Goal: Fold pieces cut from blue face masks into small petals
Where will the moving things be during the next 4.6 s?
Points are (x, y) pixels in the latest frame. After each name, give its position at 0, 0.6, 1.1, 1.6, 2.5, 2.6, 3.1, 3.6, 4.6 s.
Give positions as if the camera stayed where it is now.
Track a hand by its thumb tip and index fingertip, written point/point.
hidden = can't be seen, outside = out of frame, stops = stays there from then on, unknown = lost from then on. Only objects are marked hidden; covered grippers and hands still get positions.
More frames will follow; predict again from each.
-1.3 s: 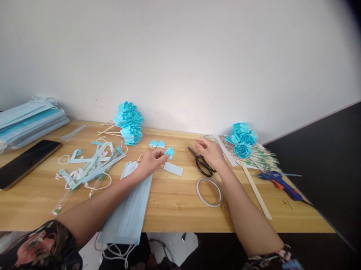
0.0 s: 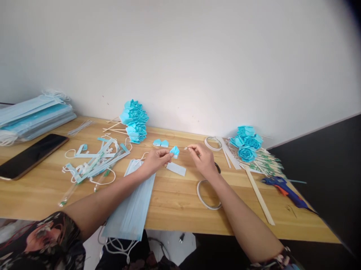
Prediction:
right hand: (191, 149)/(188, 150) (187, 156)/(182, 155) (186, 157)/(179, 156) (184, 158)/(177, 157) (185, 153)/(181, 143) (182, 155)/(179, 144) (180, 158)/(177, 146) (182, 155)/(180, 145) (181, 158)/(177, 146)

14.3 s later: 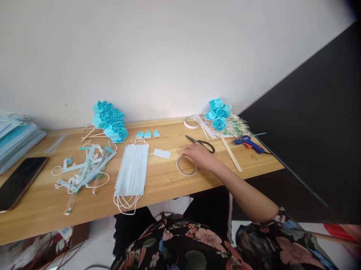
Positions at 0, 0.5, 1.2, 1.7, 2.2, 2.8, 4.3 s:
rectangular piece of blue mask: (162, 153) (161, 154) (162, 152) (162, 141) (161, 148) stops
thin roll of white tape: (187, 165) (187, 165) (187, 165) (187, 165) (185, 164) (177, 150) (170, 140)
right hand: (186, 156)/(185, 157) (164, 151)/(166, 149) (161, 148)/(162, 149) (174, 134)/(171, 139) (179, 155)/(177, 154) (179, 139)/(176, 138) (169, 143)/(169, 147)

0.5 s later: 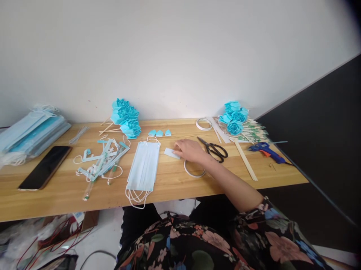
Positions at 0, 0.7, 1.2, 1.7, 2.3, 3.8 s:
rectangular piece of blue mask: (172, 153) (176, 151) (176, 140) (176, 148) stops
thin roll of white tape: (195, 167) (195, 167) (195, 167) (195, 166) (189, 150) (183, 140)
right hand: (175, 151)/(177, 149) (173, 148)/(174, 149) (187, 134)/(183, 139) (190, 156)/(188, 155) (192, 140)/(189, 139) (182, 143)/(181, 147)

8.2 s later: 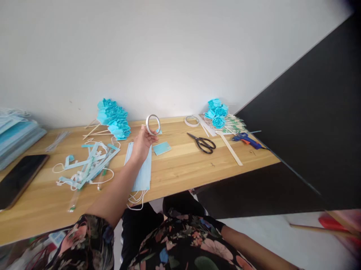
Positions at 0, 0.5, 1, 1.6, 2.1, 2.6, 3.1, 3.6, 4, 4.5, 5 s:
thin roll of white tape: (153, 124) (153, 124) (152, 123) (155, 124) (154, 125) (156, 125) (155, 126) (154, 126) (155, 127) (159, 127) (161, 128)
bunch of keys: hidden (245, 206) (272, 152) (262, 151) (253, 150) stops
left hand: (144, 125)/(153, 132) (143, 125)/(153, 131) (142, 123)/(152, 130) (144, 125)/(154, 131) (144, 125)/(154, 131) (146, 125)/(155, 133) (145, 125)/(155, 133) (144, 125)/(155, 132) (144, 125)/(155, 133) (149, 126)/(157, 134) (152, 128)/(160, 135)

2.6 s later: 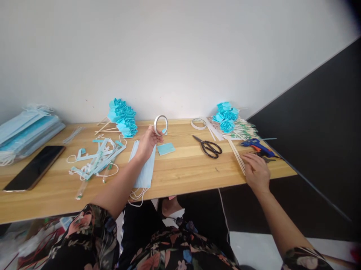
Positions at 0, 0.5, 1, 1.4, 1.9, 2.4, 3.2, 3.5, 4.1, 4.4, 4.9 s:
thin roll of white tape: (161, 125) (160, 126) (159, 126) (160, 127) (164, 127) (165, 128) (157, 120) (159, 121) (166, 123) (170, 124) (159, 123)
left hand: (151, 125)/(160, 132) (151, 125)/(160, 133) (149, 124)/(160, 132) (150, 124)/(160, 133) (154, 126)/(162, 134) (156, 127)/(164, 135) (154, 127)/(161, 128) (157, 128)/(163, 128) (163, 129)/(169, 131) (169, 136)/(172, 132) (160, 130)/(162, 131)
right hand: (248, 163)/(239, 157) (248, 162)/(238, 159) (247, 162)/(238, 159) (246, 162)/(238, 159) (246, 163)/(237, 160) (246, 161)/(239, 156) (246, 162)/(241, 157) (234, 154)/(228, 147) (168, 121)/(166, 128) (175, 116)/(176, 127) (183, 119)/(178, 121)

